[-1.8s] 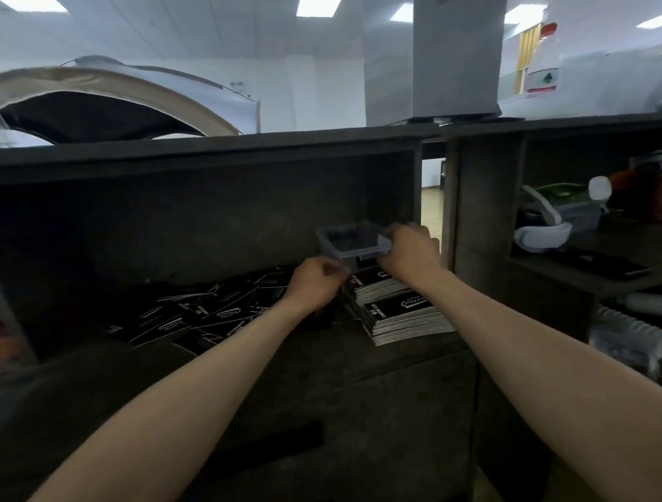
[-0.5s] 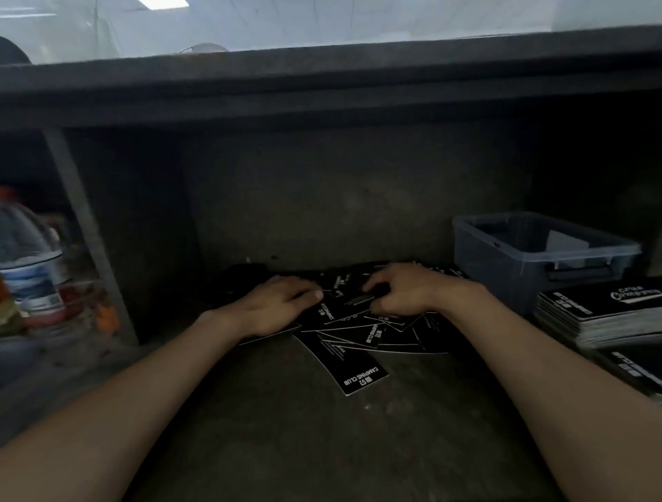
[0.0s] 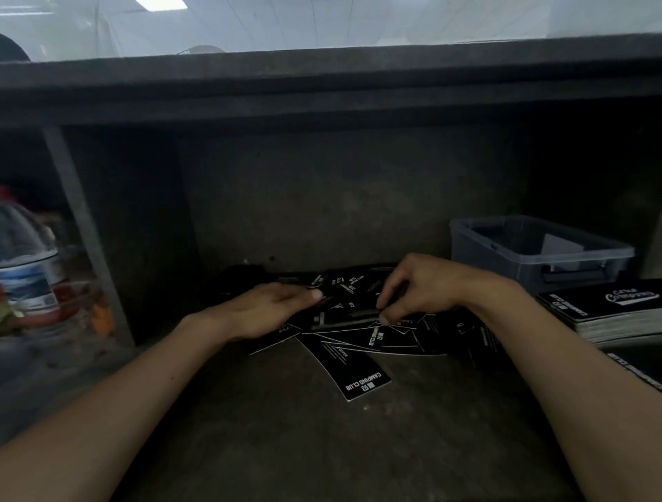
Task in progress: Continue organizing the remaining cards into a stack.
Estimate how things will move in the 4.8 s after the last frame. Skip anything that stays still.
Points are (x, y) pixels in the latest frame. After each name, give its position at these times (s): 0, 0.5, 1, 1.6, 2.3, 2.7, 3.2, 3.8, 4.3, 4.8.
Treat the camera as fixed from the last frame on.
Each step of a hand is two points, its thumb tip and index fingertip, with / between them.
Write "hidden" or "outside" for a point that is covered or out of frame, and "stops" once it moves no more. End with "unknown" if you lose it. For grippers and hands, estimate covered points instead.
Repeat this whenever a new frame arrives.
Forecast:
left hand: (321, 291)/(325, 291) (300, 292)/(313, 285) (331, 299)/(327, 287) (302, 292)/(327, 274) (298, 285)/(323, 268) (297, 290)/(323, 277) (318, 295)/(330, 283) (306, 289)/(323, 282) (301, 290)/(319, 274) (331, 305)/(335, 284)
right hand: (380, 321)/(375, 307) (394, 316)/(383, 294) (369, 274)/(366, 278) (385, 319)/(375, 297) (377, 275)/(376, 276) (381, 256)/(399, 275) (363, 296)/(369, 281) (397, 251)/(387, 234) (381, 322)/(374, 302) (360, 280)/(360, 282)

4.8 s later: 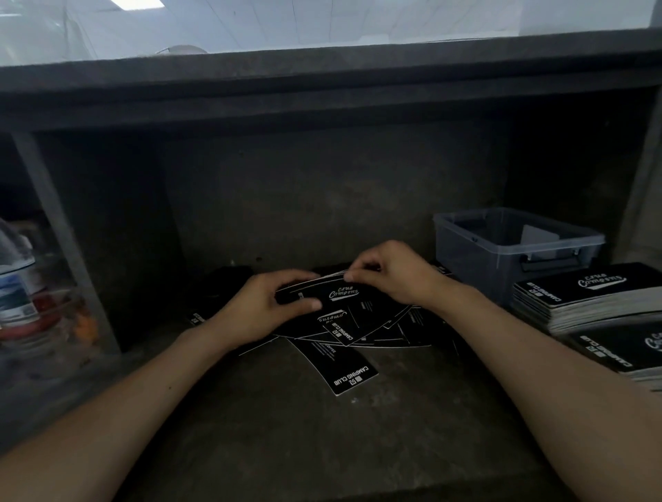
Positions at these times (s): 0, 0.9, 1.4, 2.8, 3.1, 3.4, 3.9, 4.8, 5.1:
stack of black cards: (316, 293) (304, 288) (318, 297) (316, 294) (325, 291) (299, 286) (302, 287) (316, 289) (311, 291)
left hand: (318, 302)/(321, 282) (281, 292)/(302, 264) (315, 302)/(323, 283) (317, 305)/(319, 277) (301, 304)/(313, 276) (286, 288)/(300, 271) (286, 289)/(302, 273) (292, 291)/(306, 275) (283, 292)/(302, 273)
right hand: (345, 276)/(346, 278) (390, 296)/(385, 281) (352, 281)/(357, 266) (367, 296)/(367, 268) (360, 291)/(360, 255) (363, 276)/(368, 261) (414, 299)/(375, 292) (352, 273)/(367, 258) (350, 339)/(336, 310)

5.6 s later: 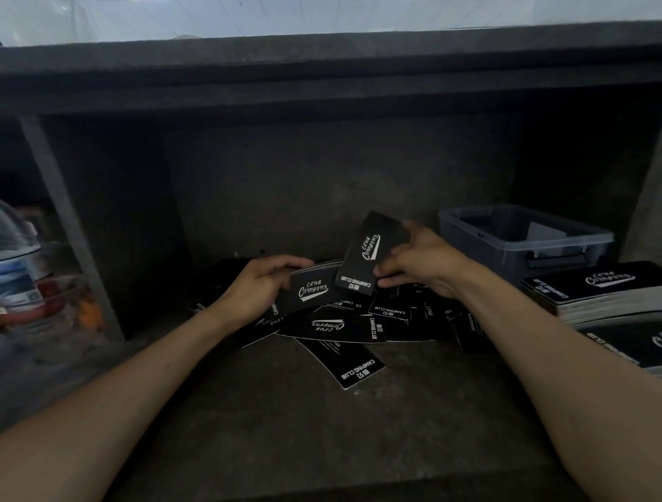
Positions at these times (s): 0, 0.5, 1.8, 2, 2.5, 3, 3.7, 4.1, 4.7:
black Camping Club card: (369, 254) (328, 280) hidden hidden hidden hidden hidden hidden hidden
left hand: (284, 281)/(312, 266) (304, 284)/(316, 262) (318, 296)/(317, 266) (302, 289)/(315, 259) (294, 289)/(313, 261) (317, 288)/(321, 265) (290, 282)/(315, 267) (324, 301)/(322, 272) (295, 297)/(309, 266)
right hand: (375, 275)/(382, 228) (356, 264)/(374, 265) (343, 280)/(358, 272) (365, 276)/(368, 270) (406, 309)/(389, 292) (365, 279)/(364, 283) (401, 316)/(383, 296) (363, 266)/(359, 267) (388, 294)/(401, 288)

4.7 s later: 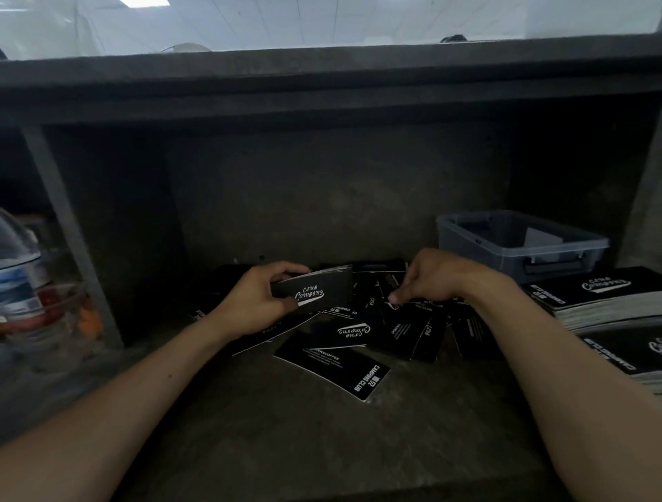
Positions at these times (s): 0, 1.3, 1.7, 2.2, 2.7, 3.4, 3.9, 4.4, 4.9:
stack of black cards: (310, 292) (319, 293) (318, 294) (316, 293) (299, 305) (312, 292) (310, 294) (325, 292) (313, 295)
black Camping Club card: hidden hidden hidden hidden hidden (368, 312) (358, 283) (343, 288) hidden
left hand: (295, 303)/(309, 273) (293, 297)/(313, 277) (300, 291)/(314, 276) (298, 288)/(313, 276) (296, 278)/(311, 279) (300, 301)/(312, 274) (304, 298)/(320, 269) (316, 299)/(321, 274) (296, 301)/(314, 273)
right hand: (387, 299)/(400, 294) (389, 281)/(394, 258) (388, 304)/(401, 293) (383, 234)/(400, 234) (320, 297)/(337, 303) (363, 315)/(345, 288) (361, 266)/(361, 239) (368, 280)/(371, 265) (380, 336)/(362, 310)

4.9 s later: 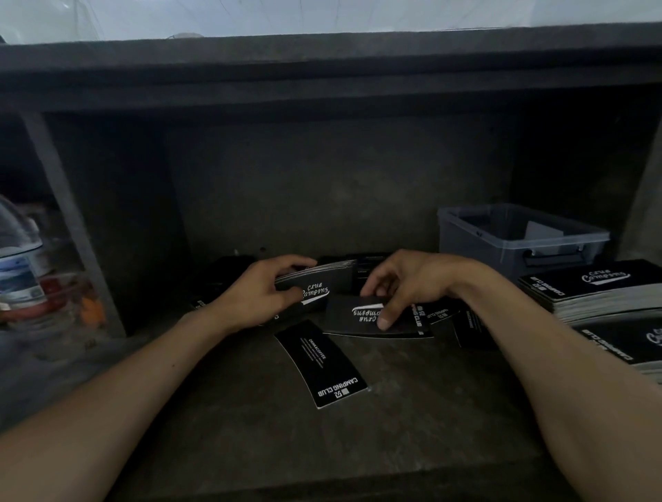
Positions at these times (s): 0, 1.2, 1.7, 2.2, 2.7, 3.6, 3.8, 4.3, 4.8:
stack of black cards: (313, 287) (327, 288) (313, 288) (312, 292) (318, 290) (309, 278) (310, 279) (317, 284) (318, 286)
black Camping Club card: hidden (377, 324) (383, 325) (354, 246) hidden hidden hidden hidden hidden
left hand: (297, 292)/(315, 265) (316, 298)/(317, 268) (291, 293)/(317, 270) (299, 288)/(320, 272) (298, 291)/(314, 267) (286, 279)/(306, 254) (286, 279)/(307, 255) (311, 295)/(319, 271) (301, 287)/(309, 250)
right hand: (380, 327)/(362, 301) (355, 295)/(367, 278) (378, 331)/(357, 309) (372, 246)/(375, 203) (396, 222)/(394, 231) (389, 305)/(412, 280) (406, 270)/(402, 253) (358, 249)/(372, 239) (382, 282)/(373, 279)

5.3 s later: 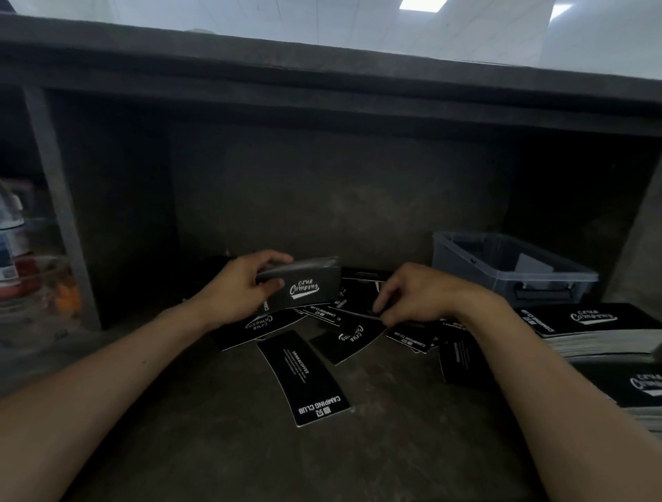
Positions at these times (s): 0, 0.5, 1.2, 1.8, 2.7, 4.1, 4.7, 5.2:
left hand: (283, 280)/(294, 260) (289, 283)/(297, 260) (266, 282)/(288, 265) (265, 286)/(293, 268) (285, 292)/(294, 270) (278, 285)/(293, 267) (279, 287)/(297, 270) (281, 286)/(306, 268)
right hand: (380, 320)/(373, 310) (367, 263)/(366, 257) (364, 333)/(359, 305) (385, 270)/(373, 272) (358, 258)/(350, 251) (363, 305)/(350, 298) (370, 317)/(348, 289) (370, 322)/(373, 298)

